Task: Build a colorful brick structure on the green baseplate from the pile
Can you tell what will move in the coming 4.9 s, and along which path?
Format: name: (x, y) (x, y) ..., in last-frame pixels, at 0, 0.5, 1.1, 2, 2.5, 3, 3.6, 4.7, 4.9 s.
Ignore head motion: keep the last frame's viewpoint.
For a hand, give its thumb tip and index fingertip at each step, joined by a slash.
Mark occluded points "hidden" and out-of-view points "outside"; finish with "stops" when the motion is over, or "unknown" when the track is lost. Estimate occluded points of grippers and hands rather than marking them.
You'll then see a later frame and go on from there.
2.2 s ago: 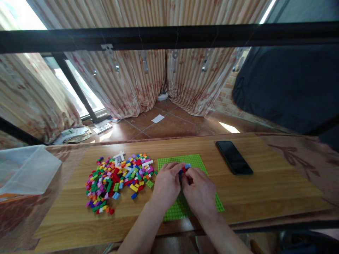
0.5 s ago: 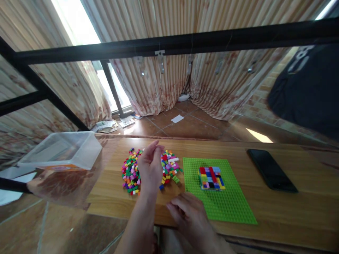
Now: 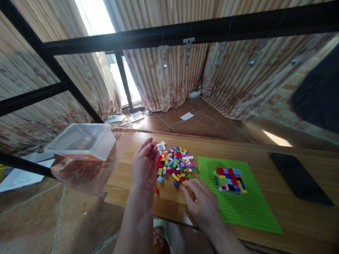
lime green brick: (189, 176) (190, 177) (216, 166) (225, 166) (227, 169) (225, 168) hidden (226, 169) (226, 169)
left hand: (153, 146)/(152, 140) (154, 146)/(154, 140) (165, 147)/(165, 141) (211, 165)/(214, 160) (218, 174)/(221, 165) (220, 177)/(221, 166) (217, 181)/(221, 166) (172, 146)/(169, 141) (172, 146)/(170, 141)
right hand: (186, 187)/(182, 188) (192, 180)/(189, 173) (221, 173)/(217, 162) (230, 170)/(223, 163) (238, 168)/(230, 162) (229, 164)/(225, 162) (227, 164)/(223, 162) (192, 179)/(186, 177) (185, 181)/(181, 179)

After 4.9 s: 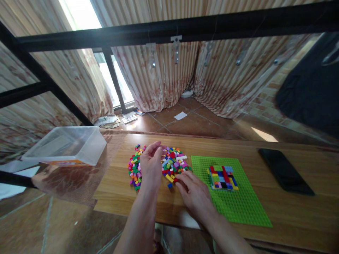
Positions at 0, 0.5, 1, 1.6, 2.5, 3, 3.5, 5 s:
red brick: (175, 181) (181, 177) (221, 164) (213, 166) (213, 166) hidden hidden (208, 167)
left hand: (164, 147)/(162, 142) (177, 152)/(177, 148) (204, 170)/(210, 168) (207, 173)/(215, 166) (208, 176)/(214, 167) (214, 184)/(218, 167) (214, 186)/(216, 167) (171, 159)/(176, 154)
right hand: (178, 182)/(174, 180) (184, 179)/(179, 179) (224, 166)/(219, 163) (212, 167)/(210, 165) (217, 167)/(215, 164) (219, 165)/(215, 165) (218, 164)/(215, 164) (250, 158)/(236, 158)

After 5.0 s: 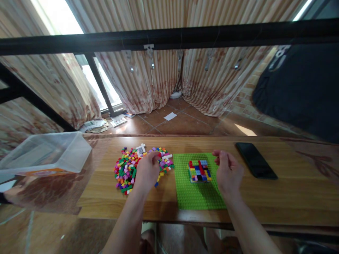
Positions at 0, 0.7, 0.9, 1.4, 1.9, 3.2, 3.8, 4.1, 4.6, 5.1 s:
long yellow brick: (158, 179) (158, 179) (155, 178) (159, 173) (163, 167) (195, 166) stops
left hand: (156, 159)/(161, 154) (147, 152)/(149, 148) (149, 152)/(150, 147) (149, 151)/(150, 147) (160, 154)/(161, 151) (189, 167)/(192, 162) (189, 167)/(192, 162) (191, 164)/(193, 162) (192, 163)/(192, 162) (189, 163)/(192, 162)
right hand: (223, 152)/(213, 153) (158, 186)/(157, 184) (155, 182)/(155, 180) (154, 177)/(155, 179) (164, 170)/(162, 168) (205, 162)/(202, 158) (199, 161)/(200, 157) (198, 162)/(200, 157) (198, 161)/(200, 157) (202, 159)/(199, 157)

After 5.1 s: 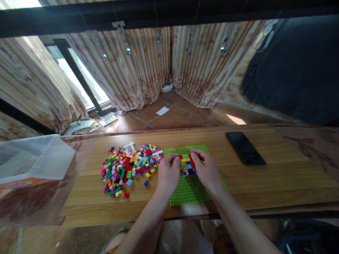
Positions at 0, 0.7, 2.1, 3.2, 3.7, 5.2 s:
left hand: (179, 158)/(183, 157) (179, 158)/(181, 156) (185, 175)/(182, 150) (185, 176)/(181, 150) (181, 179)/(181, 152) (152, 158)/(155, 153)
right hand: (192, 153)/(190, 151) (195, 151)/(191, 151) (205, 146)/(197, 149) (204, 147)/(199, 150) stops

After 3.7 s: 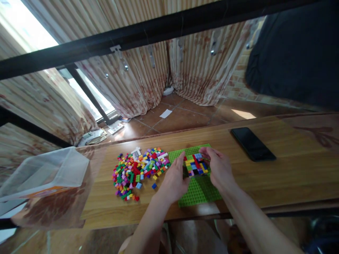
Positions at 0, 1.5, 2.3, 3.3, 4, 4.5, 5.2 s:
magenta brick: (166, 161) (166, 161) (180, 162) (204, 151) (198, 160) stops
left hand: (187, 179)/(185, 153) (157, 161)/(160, 156) (179, 161)/(180, 156) (182, 158)/(181, 156) (185, 160)/(184, 159) stops
right hand: (206, 148)/(202, 150) (205, 148)/(202, 151) (181, 165)/(176, 159) (203, 152)/(202, 152) (202, 159)/(196, 159) (202, 157)/(201, 153) (195, 154)/(195, 153)

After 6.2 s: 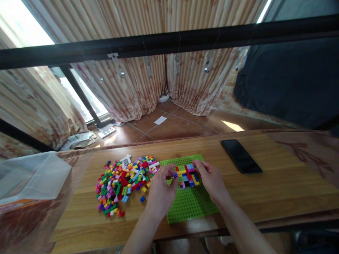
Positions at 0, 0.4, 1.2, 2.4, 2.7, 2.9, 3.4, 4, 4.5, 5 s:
small purple brick: (175, 175) (176, 173) (183, 175) (184, 175) stops
left hand: (176, 178)/(177, 167) (178, 174)/(177, 168) (171, 175)/(173, 169) (180, 176)/(179, 167) (179, 176)/(179, 167) (179, 176)/(178, 167) (153, 167)/(154, 161) (117, 162)/(116, 158) (108, 165)/(109, 161) (105, 165)/(105, 162)
right hand: (196, 161)/(191, 165) (190, 170)/(186, 167) (185, 177)/(183, 176) (185, 170)/(190, 160) (185, 170)/(188, 160) (185, 170)/(188, 160) (211, 162)/(204, 159) (156, 198)/(151, 200) (143, 205)/(141, 200) (135, 204)/(130, 198)

